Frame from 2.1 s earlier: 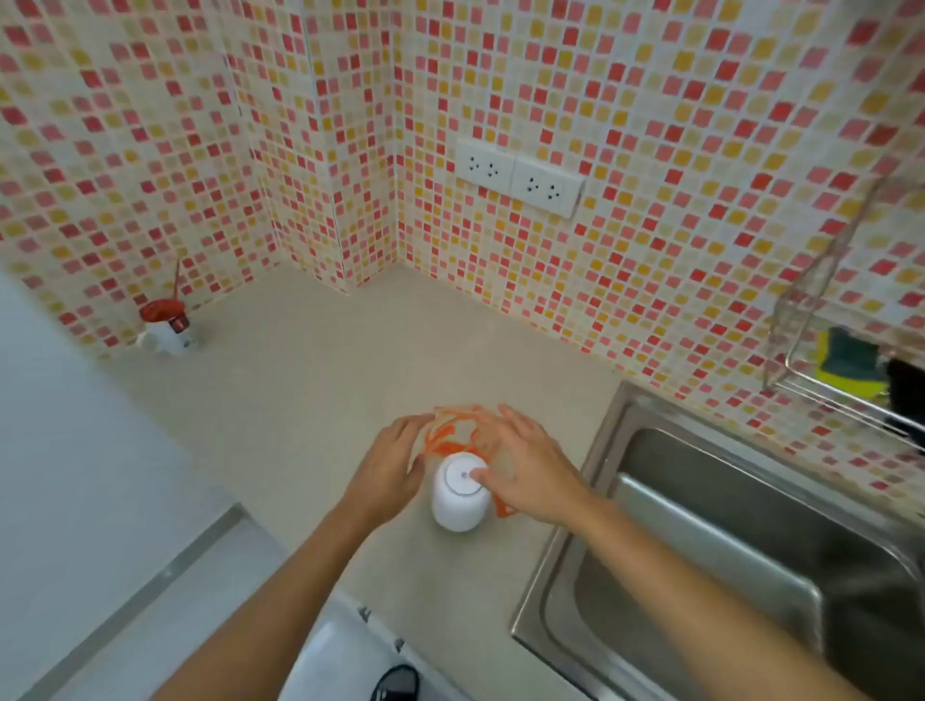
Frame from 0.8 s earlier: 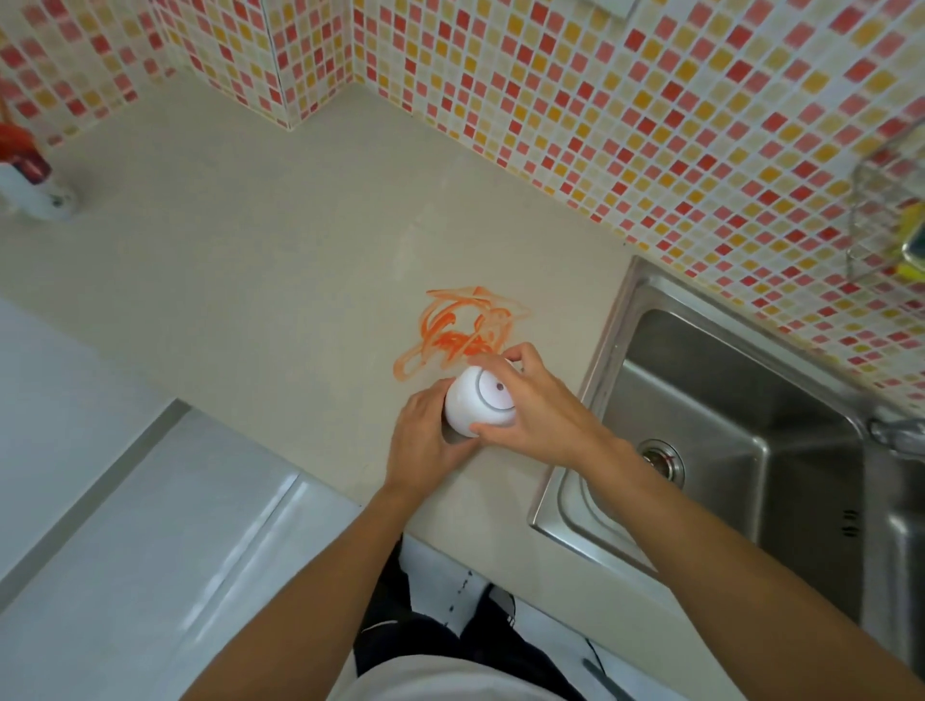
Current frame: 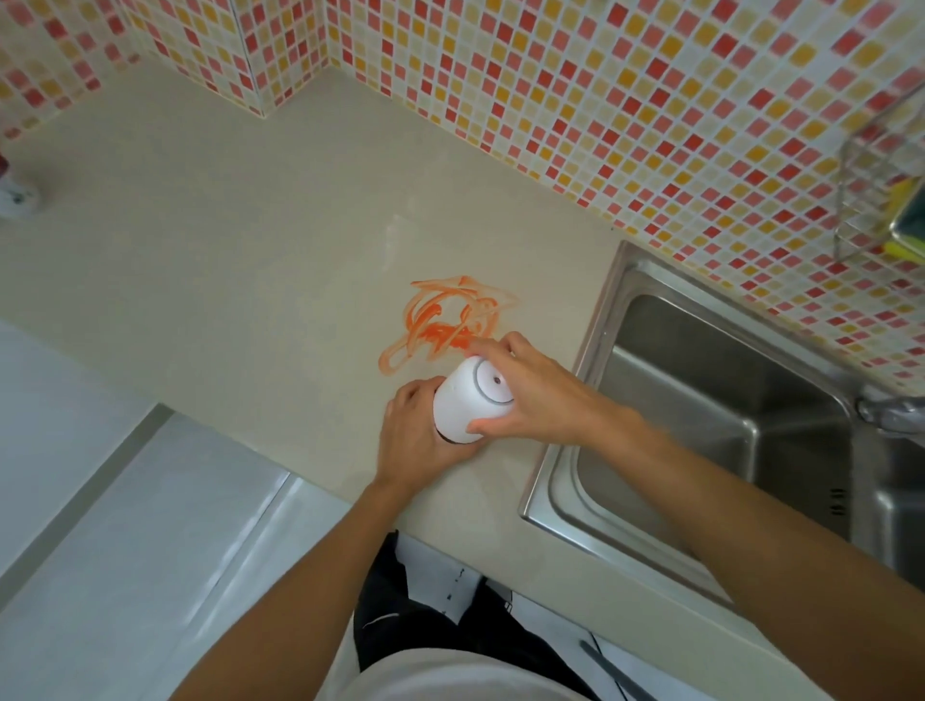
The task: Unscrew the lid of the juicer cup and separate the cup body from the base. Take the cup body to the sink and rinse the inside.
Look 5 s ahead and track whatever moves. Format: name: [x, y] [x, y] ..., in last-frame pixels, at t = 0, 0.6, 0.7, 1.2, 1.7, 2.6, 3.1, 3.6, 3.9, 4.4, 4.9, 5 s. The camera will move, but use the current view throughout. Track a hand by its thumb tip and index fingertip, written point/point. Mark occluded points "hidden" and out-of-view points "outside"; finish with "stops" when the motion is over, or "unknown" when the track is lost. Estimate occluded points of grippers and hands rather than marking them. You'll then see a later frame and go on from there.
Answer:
white juicer base with blade: [471, 397] [500, 387] [533, 361] [585, 349] [562, 337] stops
clear plastic cup body: [447, 428] [458, 413] [473, 404] [468, 400] [464, 391] [660, 493] [668, 494] [701, 462] [838, 431] [895, 414] [919, 422] [922, 428]
left hand: [485, 436]/[451, 385] [485, 435]/[451, 384] [487, 437]/[450, 381] [489, 435]/[450, 377] [492, 423]/[452, 367] [664, 526]/[660, 461] [629, 496]/[674, 475] [676, 487]/[701, 445] [821, 456]/[835, 406] [892, 448]/[888, 387] [922, 463]/[919, 397] [921, 469]/[920, 402]
right hand: [472, 426]/[466, 349] [521, 418]/[490, 341] [544, 401]/[540, 316] [566, 376]/[594, 342] [531, 371]/[576, 332] [711, 548]/[744, 528] [709, 547]/[732, 529] [792, 528]/[808, 508] outside [912, 434]/[901, 407] [907, 429]/[889, 412] [902, 430]/[887, 411]

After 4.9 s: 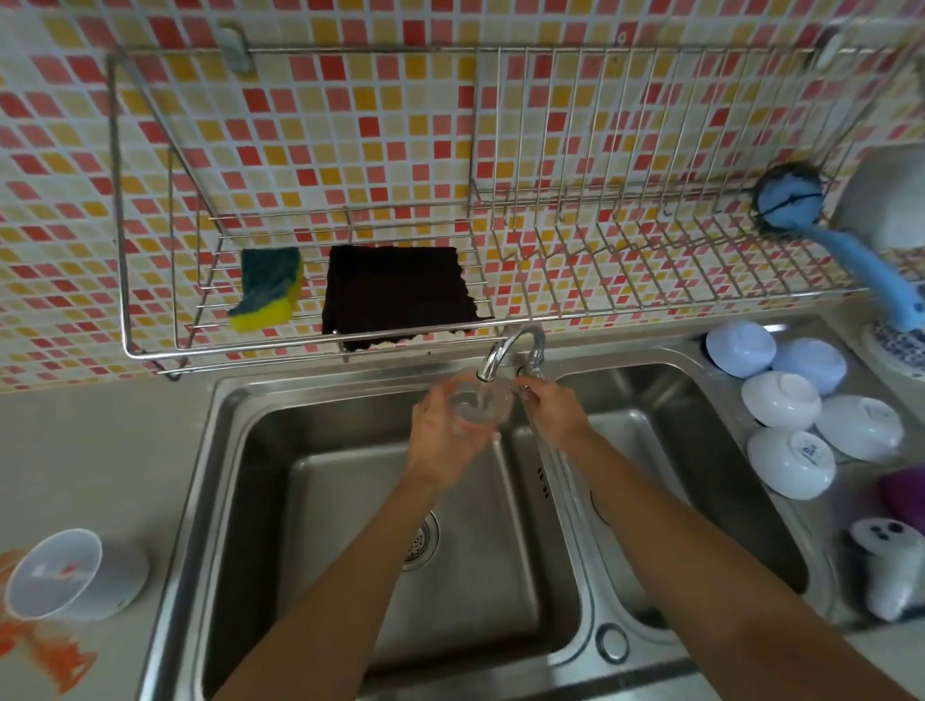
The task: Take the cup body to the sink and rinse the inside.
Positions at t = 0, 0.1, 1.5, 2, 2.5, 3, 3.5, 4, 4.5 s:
clear plastic cup body: [480, 405] [486, 408] [486, 419] [490, 409] [482, 415] [442, 496] [407, 597] [358, 562] [260, 481]
left hand: [503, 441]/[469, 381] [507, 446]/[474, 384] [506, 458]/[478, 399] [510, 444]/[490, 392] [507, 451]/[475, 388] [464, 535]/[427, 473] [370, 650]/[388, 576] [354, 605]/[351, 535] [290, 512]/[233, 440]
right hand: [526, 390]/[513, 381] [525, 393]/[511, 382] [551, 387]/[534, 381] [554, 386]/[539, 375] [546, 400]/[552, 370] [503, 602]/[511, 554] [488, 614]/[504, 567] [485, 616]/[497, 570] [351, 380]/[353, 338]

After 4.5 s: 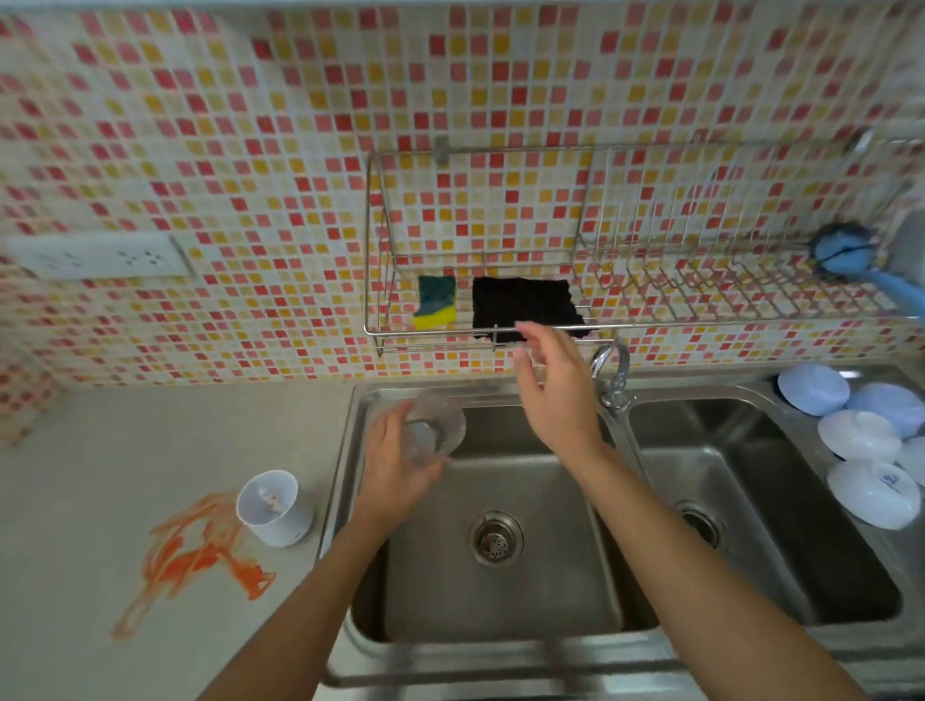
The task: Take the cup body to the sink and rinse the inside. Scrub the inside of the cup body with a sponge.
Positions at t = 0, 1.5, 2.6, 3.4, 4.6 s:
clear plastic cup body: [431, 431] [494, 435] [501, 448] [502, 425] [497, 438]
yellow and green sponge: [435, 301] [524, 438] [518, 459] [511, 436] [514, 447]
left hand: [449, 456]/[416, 399] [498, 469]/[489, 406] [504, 478]/[505, 422] [520, 461]/[482, 401] [498, 474]/[494, 407]
right hand: [518, 349]/[518, 323] [543, 462]/[521, 430] [538, 478]/[517, 468] [521, 449]/[518, 441] [532, 458]/[523, 455]

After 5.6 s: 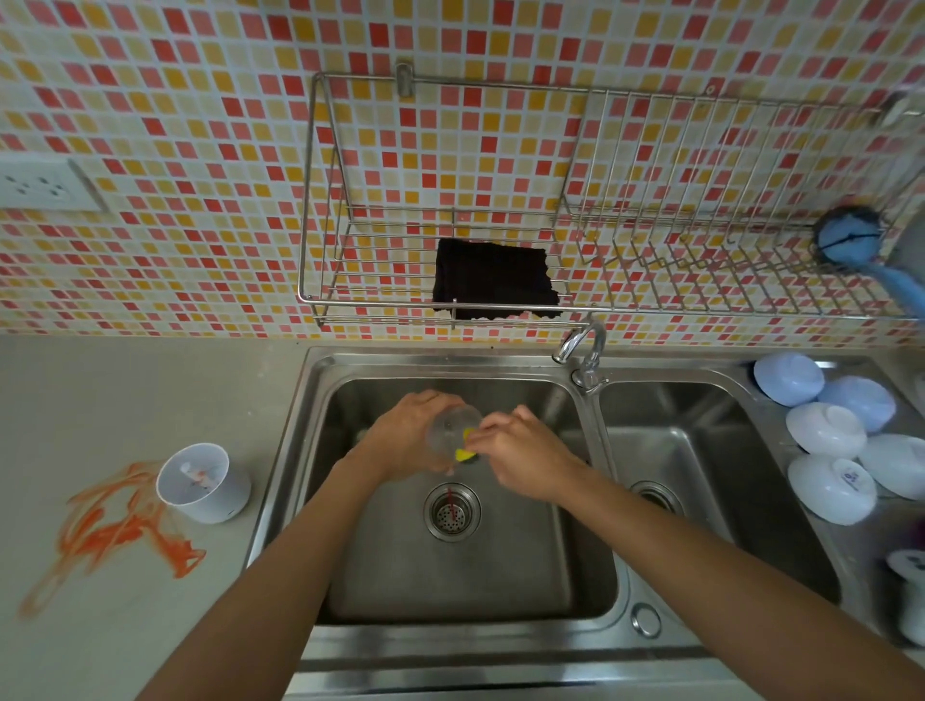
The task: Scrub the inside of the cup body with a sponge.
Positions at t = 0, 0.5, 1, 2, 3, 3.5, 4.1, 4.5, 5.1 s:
clear plastic cup body: [452, 434] [450, 432] [453, 409] [451, 413] [454, 402] [457, 407] [451, 417] [453, 433] [450, 420]
yellow and green sponge: [465, 445] [470, 438] [466, 421] [465, 428] [466, 416] [461, 416] [468, 408] [473, 440] [465, 431]
left hand: [453, 472]/[464, 403] [453, 469]/[460, 399] [466, 440]/[440, 382] [451, 449]/[455, 386] [468, 440]/[444, 376] [461, 437]/[459, 380] [462, 458]/[465, 388] [457, 472]/[463, 403] [453, 454]/[447, 389]
right hand: [494, 455]/[464, 449] [488, 447]/[477, 446] [477, 439]/[466, 430] [500, 457]/[466, 440] [478, 428]/[470, 427] [488, 433]/[463, 426] [489, 422]/[473, 419] [497, 461]/[479, 451] [496, 452]/[469, 443]

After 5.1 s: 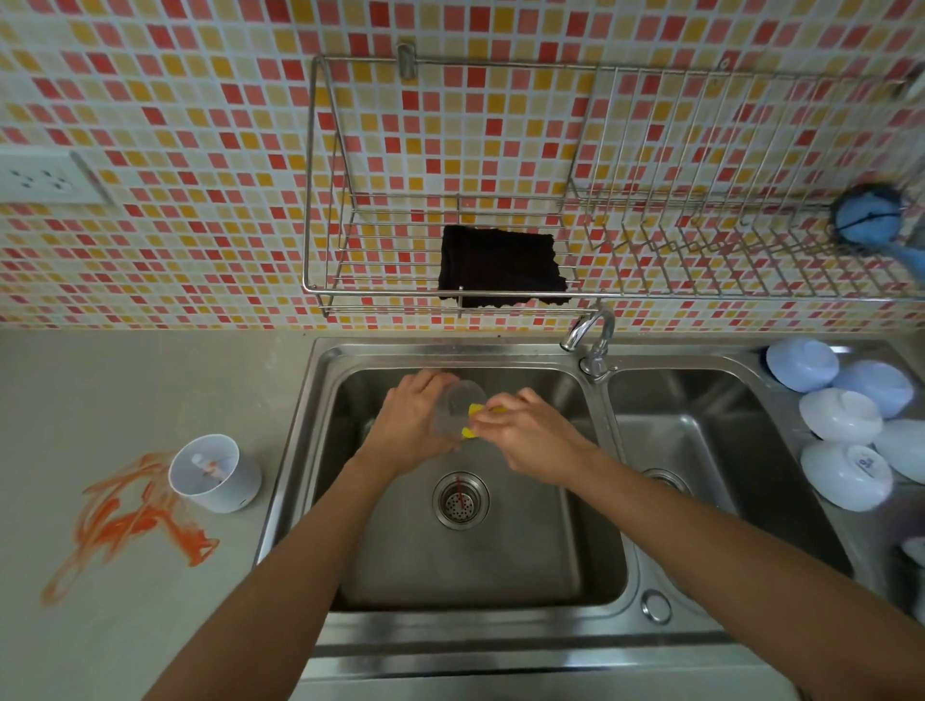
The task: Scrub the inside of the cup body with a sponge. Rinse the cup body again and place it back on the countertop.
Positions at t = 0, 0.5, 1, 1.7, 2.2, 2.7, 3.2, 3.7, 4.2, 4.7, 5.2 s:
clear plastic cup body: [458, 409] [451, 426] [408, 407] [373, 383] [392, 383] [497, 391] [540, 377] [548, 374] [561, 383] [573, 387] [555, 372]
yellow and green sponge: [473, 421] [469, 425] [489, 427] [404, 239] [418, 260] stops
left hand: [461, 443]/[454, 378] [453, 464]/[454, 397] [413, 444]/[399, 374] [389, 421]/[365, 348] [406, 417]/[381, 350] [513, 431]/[491, 364] [555, 411]/[539, 351] [564, 410]/[555, 354] [584, 416]/[555, 362] [589, 420]/[571, 362] [580, 399]/[547, 350]
right hand: [505, 441]/[477, 432] [499, 450]/[468, 437] [478, 416]/[478, 403] [413, 214]/[424, 212] [450, 249]/[449, 217] [610, 394]/[617, 371] [603, 371]/[600, 355] [589, 373]/[580, 371] [598, 381]/[584, 372] [615, 382]/[604, 362] [617, 421]/[629, 400]

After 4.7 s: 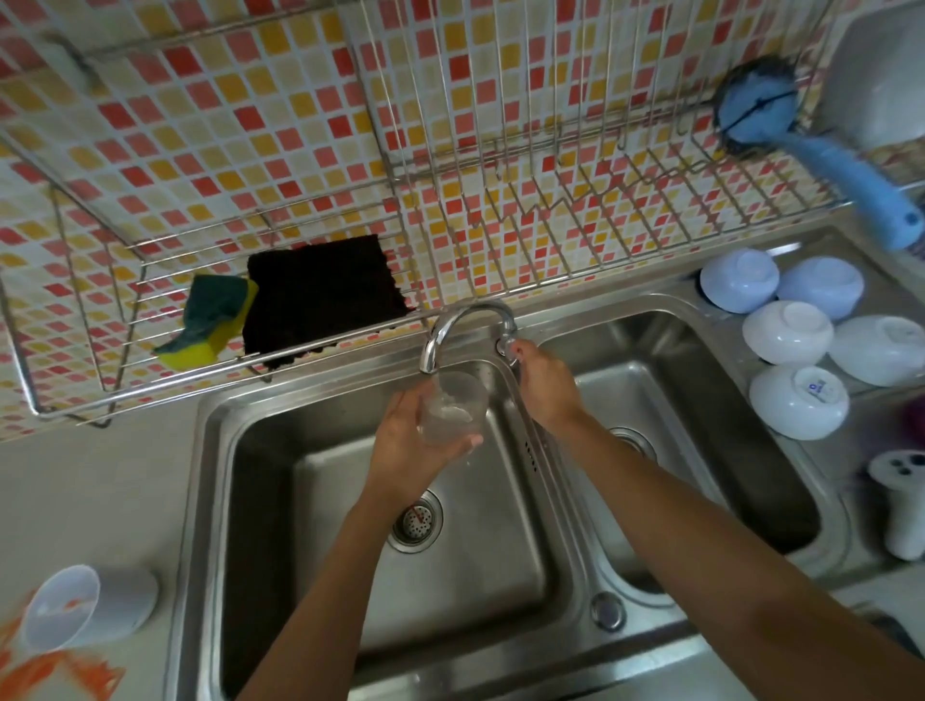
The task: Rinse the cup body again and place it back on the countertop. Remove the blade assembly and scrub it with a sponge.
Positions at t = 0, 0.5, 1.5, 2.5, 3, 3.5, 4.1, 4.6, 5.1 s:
clear plastic cup body: [452, 408] [433, 391] [450, 409] [390, 531] [323, 575] [221, 642] outside outside outside
left hand: [480, 441]/[444, 380] [467, 417]/[422, 366] [480, 434]/[435, 377] [395, 559]/[373, 505] [354, 574]/[348, 515] [275, 648]/[209, 606] outside outside outside
right hand: [527, 367]/[511, 347] [535, 412]/[546, 382] [546, 487]/[547, 440] [545, 478]/[549, 443] [544, 480]/[548, 443] [501, 503]/[509, 470] [147, 628]/[160, 562] [84, 666]/[100, 576] [107, 658]/[126, 572]

